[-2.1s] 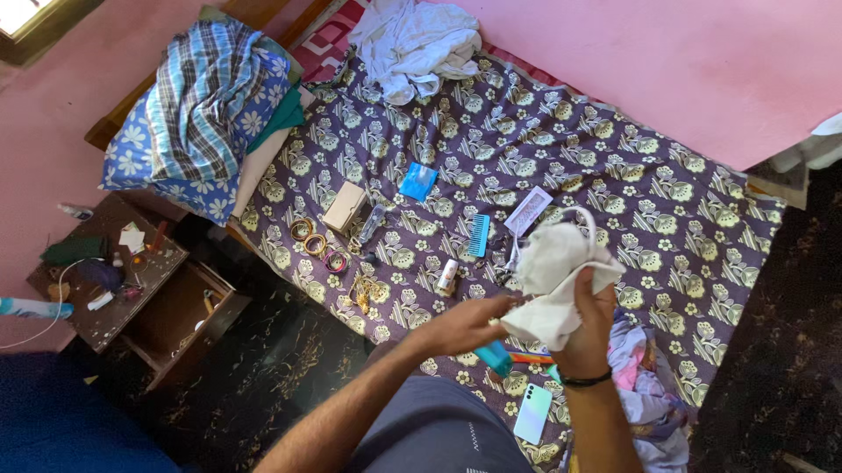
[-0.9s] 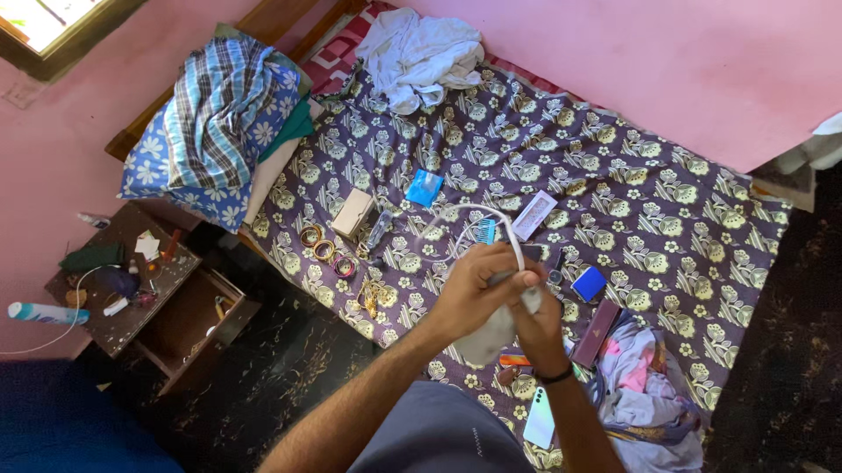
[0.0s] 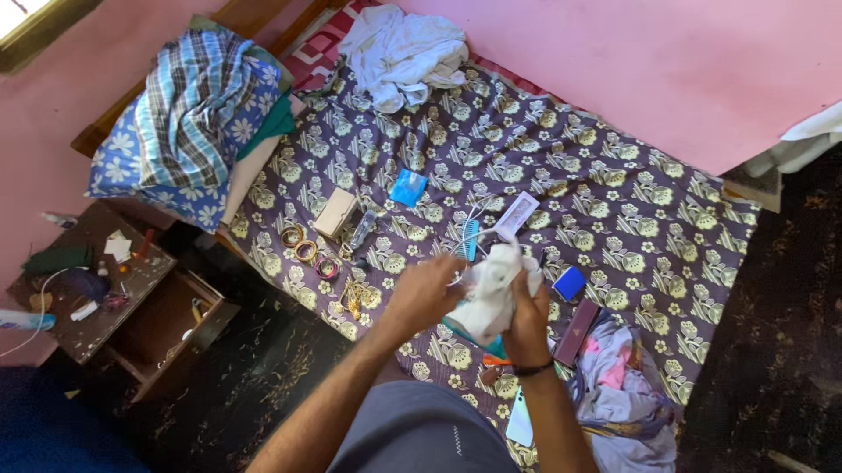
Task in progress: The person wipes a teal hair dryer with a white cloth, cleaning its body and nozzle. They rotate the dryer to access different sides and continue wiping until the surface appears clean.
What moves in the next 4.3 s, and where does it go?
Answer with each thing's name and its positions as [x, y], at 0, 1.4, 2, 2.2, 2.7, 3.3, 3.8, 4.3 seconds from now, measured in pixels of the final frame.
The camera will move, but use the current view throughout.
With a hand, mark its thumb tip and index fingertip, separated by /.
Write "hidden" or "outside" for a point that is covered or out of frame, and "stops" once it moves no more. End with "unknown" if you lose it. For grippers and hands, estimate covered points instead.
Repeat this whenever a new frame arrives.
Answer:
teal hair dryer: [480, 340] [464, 362] [442, 363] [422, 311] [397, 332] [404, 300] [398, 250] [399, 269]
white cleaning cloth: [493, 292] [493, 267] [466, 291] [452, 304] [451, 315] [472, 285] [482, 293] [452, 266]
left hand: [468, 288]/[463, 268] [484, 309]/[481, 299] [446, 279]/[458, 279] [433, 269]/[441, 261] [435, 279]/[462, 248] [384, 342]/[397, 252] [384, 259]/[405, 229] [383, 305]/[417, 245]
right hand: [522, 270]/[510, 257] [515, 262]/[506, 267] [461, 307]/[474, 283] [442, 331]/[459, 313] [460, 300]/[454, 289] [483, 305]/[470, 282] [460, 327]/[465, 295] [434, 286]/[448, 256]

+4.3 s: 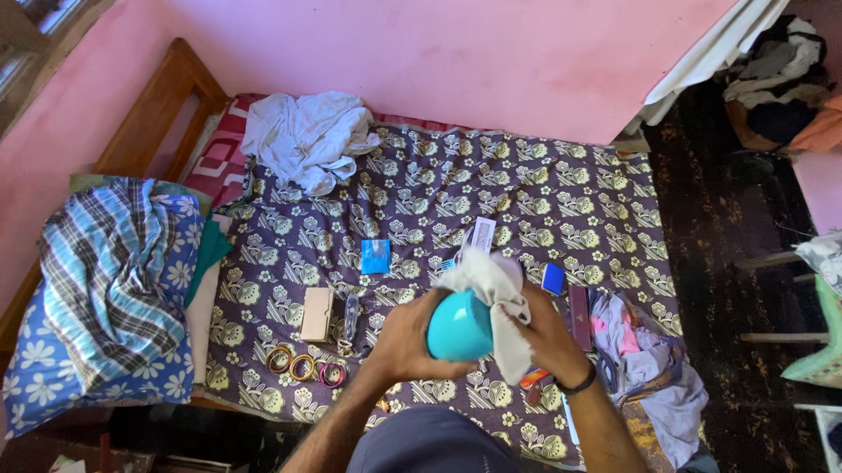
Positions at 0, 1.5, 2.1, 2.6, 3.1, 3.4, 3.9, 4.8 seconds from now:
teal hair dryer: [460, 326] [439, 315] [455, 333] [437, 329] [452, 334] [450, 337] [451, 345] [471, 345]
white cleaning cloth: [497, 300] [569, 286] [515, 331] [483, 341] [559, 334] [569, 302] [492, 354] [497, 317]
left hand: [472, 366]/[457, 297] [413, 312]/[419, 291] [444, 321]/[430, 300] [423, 311]/[426, 304] [433, 314]/[435, 310] [441, 318]/[437, 307] [449, 329]/[428, 313] [496, 376]/[459, 323]
right hand: [492, 324]/[488, 292] [544, 318]/[550, 303] [502, 352]/[521, 332] [482, 356]/[481, 312] [546, 330]/[553, 298] [531, 335]/[544, 305] [482, 369]/[498, 312] [519, 320]/[502, 297]

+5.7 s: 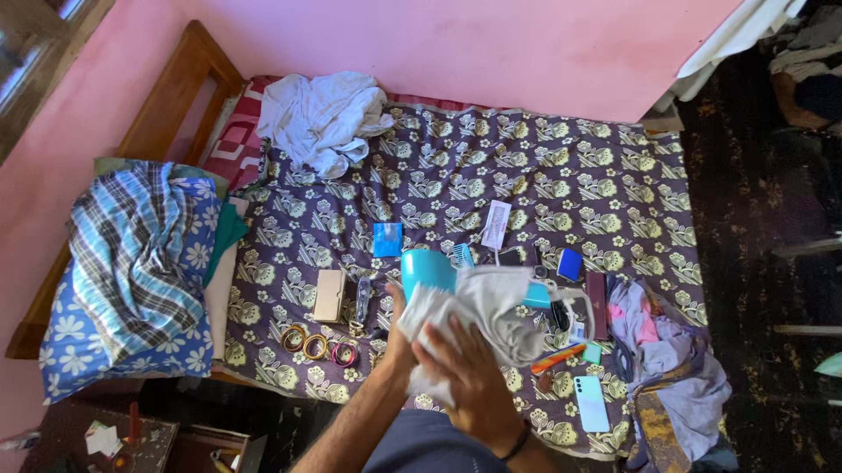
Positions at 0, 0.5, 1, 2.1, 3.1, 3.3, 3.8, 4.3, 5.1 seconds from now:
teal hair dryer: [434, 282] [435, 288] [436, 294] [431, 278] [451, 284] [472, 290] [482, 281] [479, 286] [534, 309]
white cleaning cloth: [467, 318] [461, 346] [530, 338] [445, 347] [502, 355] [518, 375] [526, 348] [571, 310] [580, 251]
left hand: [385, 284]/[449, 289] [384, 284]/[437, 288] [390, 278]/[431, 285] [389, 267]/[439, 274] [417, 283]/[458, 278] [446, 286]/[477, 283] [463, 280]/[480, 274] [445, 290]/[482, 277] [531, 313]/[501, 284]
right hand: [424, 383]/[413, 342] [433, 396]/[418, 342] [554, 340]/[542, 338] [463, 379]/[438, 347] [504, 412]/[484, 366] [522, 410]/[500, 368] [554, 396]/[518, 345] [624, 330]/[584, 310] [572, 321]/[548, 259]

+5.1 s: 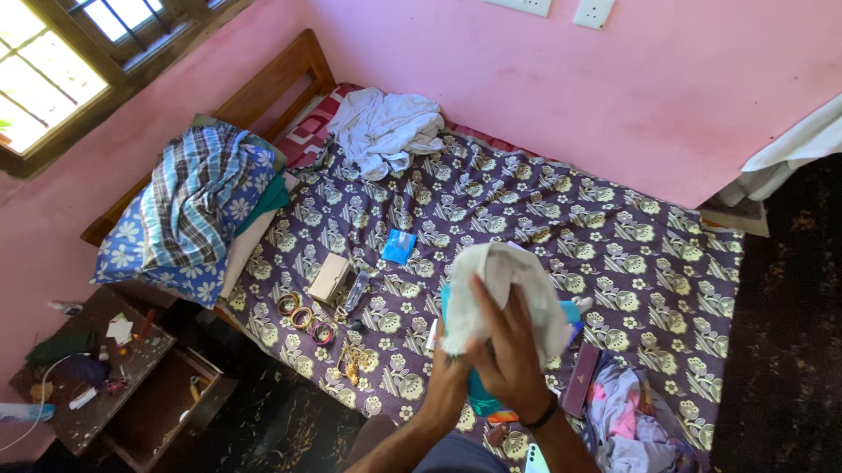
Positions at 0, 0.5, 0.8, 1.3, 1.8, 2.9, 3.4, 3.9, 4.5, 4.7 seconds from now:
teal hair dryer: [476, 344] [463, 330] [463, 331] [428, 325] [434, 343] [423, 320] [403, 329] [407, 315] [413, 314] [404, 298]
white cleaning cloth: [503, 289] [513, 339] [511, 343] [475, 326] [462, 292] [494, 331] [422, 307] [432, 307] [497, 280] [498, 309]
left hand: [465, 344]/[458, 312] [417, 321]/[473, 322] [437, 338]/[441, 312] [444, 333]/[414, 310] [431, 377]/[422, 312] [403, 317]/[414, 315] [392, 359]/[411, 325] [390, 301]/[428, 327] [374, 291]/[422, 326] [373, 288]/[419, 318]
right hand: [468, 349]/[474, 289] [534, 370]/[500, 326] [521, 379]/[494, 332] [493, 378]/[486, 325] [435, 352]/[455, 319] [502, 354]/[525, 313] [413, 332]/[424, 315] [386, 364]/[388, 335] [519, 331]/[520, 315] [517, 344]/[505, 347]

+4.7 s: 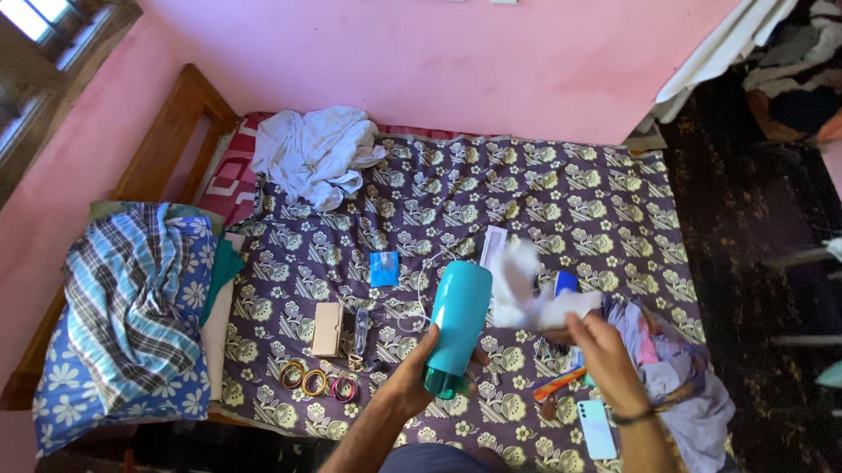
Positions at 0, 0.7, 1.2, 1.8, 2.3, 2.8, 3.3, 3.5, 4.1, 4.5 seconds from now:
teal hair dryer: [457, 321] [481, 346] [514, 339] [529, 339] [488, 325] [499, 307] [485, 321] [491, 332] [518, 328] [513, 360]
white cleaning cloth: [533, 293] [526, 319] [531, 302] [535, 387] [582, 347] [526, 350] [517, 385] [526, 349] [579, 349] [542, 322]
left hand: [427, 325]/[475, 334] [473, 352]/[504, 358] [505, 348]/[506, 346] [507, 341]/[492, 338] [503, 344]/[473, 332] [474, 346]/[504, 340] [482, 346]/[505, 343] [493, 355]/[496, 349] [523, 362]/[488, 320] [531, 371]/[505, 338]
right hand: [568, 319]/[552, 324] [520, 339]/[513, 310] [527, 313]/[509, 295] [543, 337]/[534, 315] [638, 315]/[598, 307] [556, 391]/[521, 353] [541, 397]/[513, 356] [537, 365]/[513, 342] [621, 328]/[585, 312] [575, 332]/[548, 309]

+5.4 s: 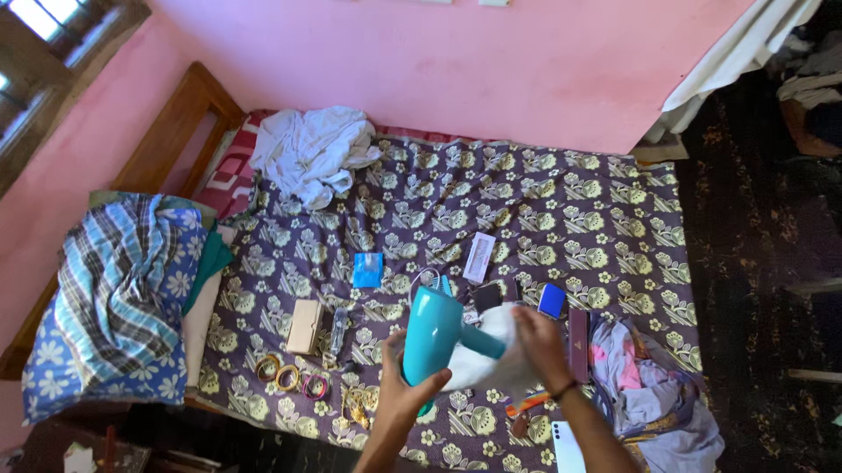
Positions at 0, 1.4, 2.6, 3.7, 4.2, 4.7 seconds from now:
teal hair dryer: [434, 339] [453, 337] [412, 338] [450, 377] [452, 373] [445, 342]
white cleaning cloth: [493, 355] [490, 356] [530, 427] [543, 352] [499, 387] [490, 292]
left hand: [446, 374]/[404, 334] [470, 378]/[437, 329] [409, 376]/[396, 331] [449, 427]/[431, 351] [460, 407]/[438, 340] [471, 373]/[400, 312]
right hand: [518, 312]/[515, 310] [473, 366]/[475, 318] [540, 408]/[526, 364] [584, 360]/[561, 292] [504, 411]/[474, 358] [474, 349]/[459, 318]

